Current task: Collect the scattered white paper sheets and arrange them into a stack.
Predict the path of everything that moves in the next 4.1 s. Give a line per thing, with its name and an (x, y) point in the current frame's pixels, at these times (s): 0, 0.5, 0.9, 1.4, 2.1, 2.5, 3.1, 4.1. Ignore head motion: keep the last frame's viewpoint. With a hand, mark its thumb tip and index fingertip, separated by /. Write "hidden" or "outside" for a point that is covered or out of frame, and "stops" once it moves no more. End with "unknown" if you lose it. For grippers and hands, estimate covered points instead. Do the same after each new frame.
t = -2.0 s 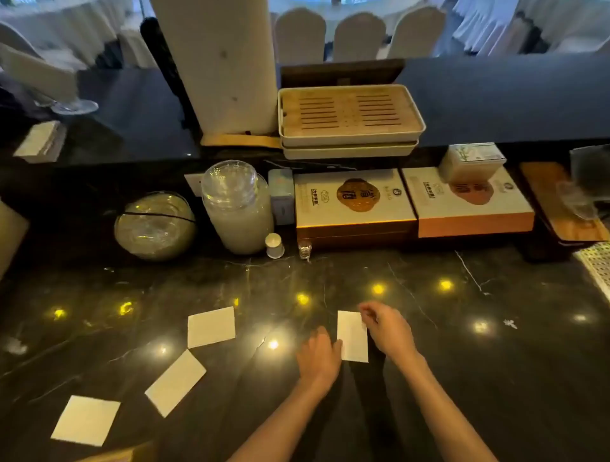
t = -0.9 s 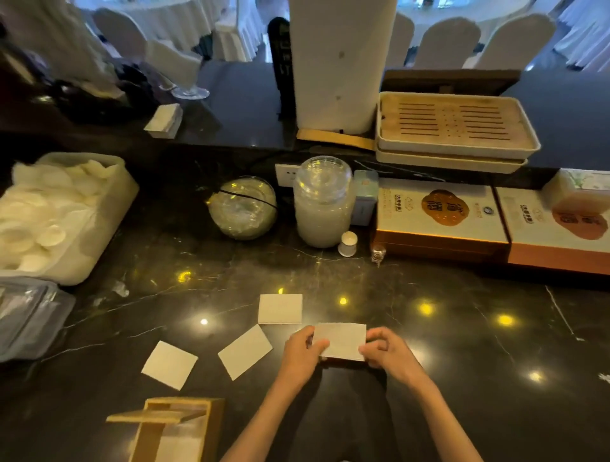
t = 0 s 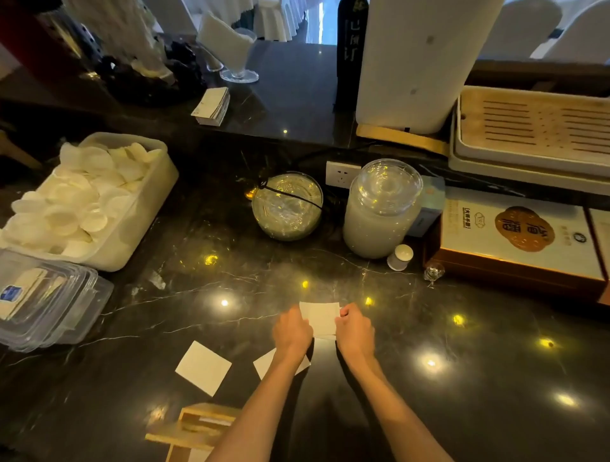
white folded paper sheet: (320, 318) (322, 321) (325, 322) (302, 328) (283, 350) (286, 360) (320, 391) (196, 357)
white folded paper sheet: (321, 332) (313, 323) (307, 314) (298, 304) hidden hidden hidden hidden
left hand: (303, 320)/(300, 315) (305, 321)/(299, 311) (308, 325)/(305, 320) (286, 330)/(285, 325) (264, 357)/(255, 339) (273, 375)/(263, 359) (308, 405)/(302, 383) (185, 355)/(192, 336)
right hand: (344, 318)/(342, 315) (339, 324)/(345, 314) (342, 324)/(348, 317) (323, 329)/(321, 320) (306, 344)/(291, 334) (303, 358)/(300, 337) (342, 393)/(335, 374) (201, 361)/(201, 352)

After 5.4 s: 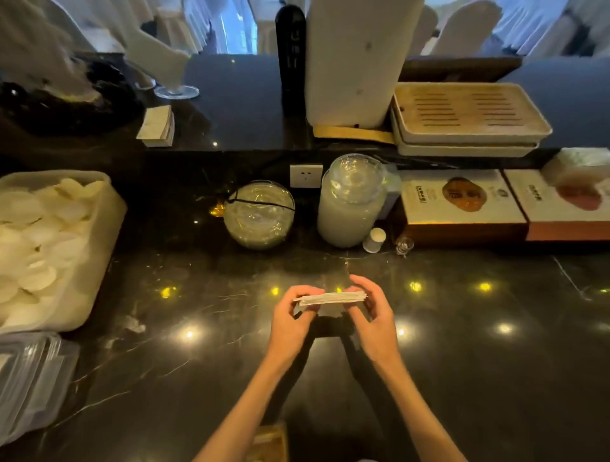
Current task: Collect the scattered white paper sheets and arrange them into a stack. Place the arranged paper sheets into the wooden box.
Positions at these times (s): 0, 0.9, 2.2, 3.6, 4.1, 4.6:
white folded paper sheet: (331, 299) (329, 318) (321, 340) (249, 436) stops
wooden tissue box with hinged lid: (267, 446) (267, 446) (267, 446) (263, 414) (259, 419) (259, 419)
left hand: (315, 306)/(320, 296) (316, 323)/(319, 303) (315, 336)/(309, 315) (229, 391)/(237, 404) (229, 392)/(232, 413) (229, 392)/(236, 409)
right hand: (346, 304)/(349, 279) (342, 327)/(353, 297) (336, 339)/(337, 309) (260, 440)/(241, 409) (259, 440)/(261, 429) (254, 440)/(253, 411)

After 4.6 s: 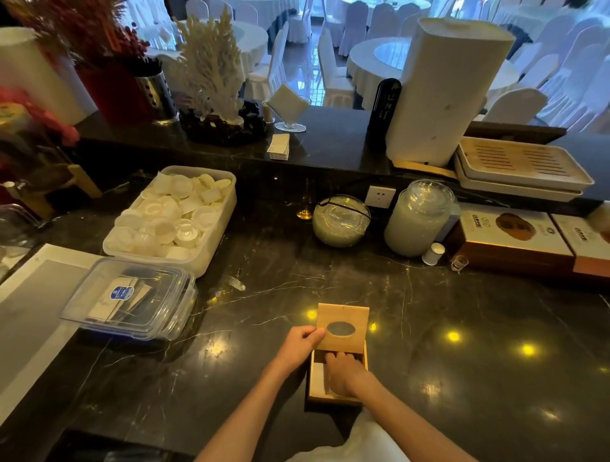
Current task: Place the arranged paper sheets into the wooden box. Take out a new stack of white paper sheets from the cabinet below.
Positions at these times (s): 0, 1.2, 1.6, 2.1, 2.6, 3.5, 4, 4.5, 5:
white folded paper sheet: (330, 380) (336, 376) (339, 376) (341, 385) stops
thick stack of white paper sheets: hidden hidden hidden hidden hidden (141, 424) (141, 424) (152, 414) (151, 441)
left hand: (324, 330)/(329, 342) (323, 333)/(325, 345) (323, 351)/(315, 324) (315, 390)/(317, 369) (307, 428)/(309, 410) outside (135, 437)/(144, 434) (150, 402)/(152, 399) (143, 427)/(154, 421)
right hand: (333, 379)/(330, 361) (318, 411)/(321, 385) (324, 408)/(321, 385) (364, 393)/(376, 359) (364, 444)/(356, 433) outside (159, 461)/(173, 442) (167, 412)/(163, 420) (158, 437)/(174, 424)

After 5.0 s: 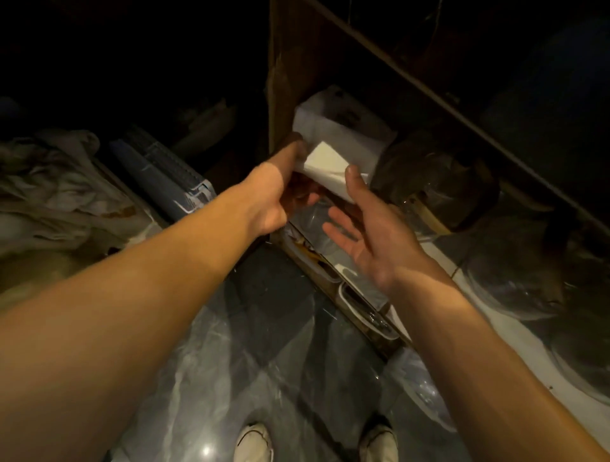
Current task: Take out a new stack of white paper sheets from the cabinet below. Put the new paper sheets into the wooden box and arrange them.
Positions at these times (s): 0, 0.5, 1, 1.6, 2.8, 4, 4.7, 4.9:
thick stack of white paper sheets: (332, 170) (366, 280) hidden hidden hidden hidden hidden hidden
left hand: (310, 146)/(324, 156) (287, 295)/(306, 280) unknown
right hand: (345, 174)/(351, 187) (418, 313)/(415, 276) unknown

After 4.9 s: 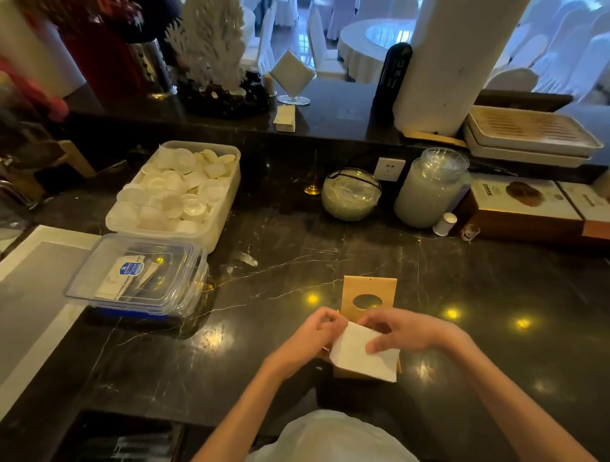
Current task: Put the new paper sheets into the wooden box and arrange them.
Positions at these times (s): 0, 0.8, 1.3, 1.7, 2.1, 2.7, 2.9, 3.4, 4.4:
thick stack of white paper sheets: (365, 351) (371, 338) (368, 340) (369, 336) (372, 334) (387, 329) (392, 337) (387, 336) (385, 340)
left hand: (345, 318)/(347, 322) (334, 346)/(337, 333) (333, 352)/(336, 335) (338, 342)/(337, 333) (342, 349)/(337, 334) (344, 347)/(354, 327) (350, 343)/(349, 329) (343, 344)/(343, 333) (346, 368)/(345, 337)
right hand: (365, 346)/(354, 328) (363, 344)/(353, 328) (362, 343)/(355, 338) (360, 347)/(352, 330) (354, 349)/(352, 341) (385, 330)/(377, 325) (379, 341)/(375, 330) (363, 346)/(374, 341) (372, 366)/(374, 344)

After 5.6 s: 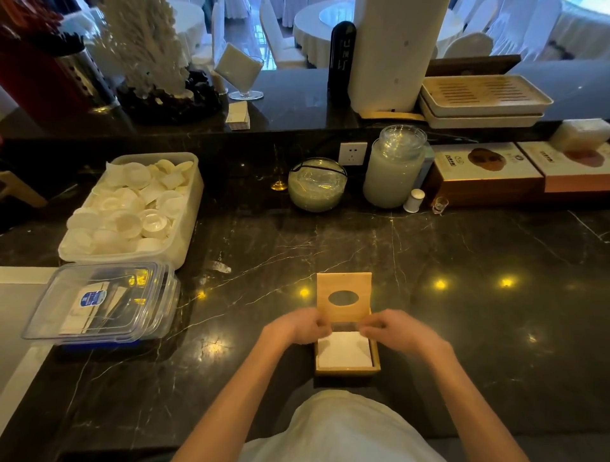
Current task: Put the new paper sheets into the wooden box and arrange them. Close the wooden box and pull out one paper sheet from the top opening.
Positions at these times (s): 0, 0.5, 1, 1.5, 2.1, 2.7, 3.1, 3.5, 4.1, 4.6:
wooden tissue box with hinged lid: (345, 332) (344, 330) (335, 316) (337, 319) (331, 326) stops
single white tissue sheet: hidden hidden hidden hidden hidden (327, 323) (329, 324) (335, 322) stops
left hand: (330, 329)/(329, 328) (318, 295)/(327, 283) (306, 270)/(318, 265) (295, 278)/(320, 288) (322, 323)/(319, 298) (324, 321)/(308, 291) (323, 321)/(314, 291) (329, 320)/(332, 315) stops
right hand: (362, 329)/(358, 321) (375, 271)/(352, 276) (387, 262)/(359, 264) (388, 277)/(357, 286) (329, 319)/(327, 318) (327, 321)/(326, 318) (334, 320)/(334, 322) (344, 328)/(344, 327) (333, 324)/(329, 313) (338, 324)/(337, 322)

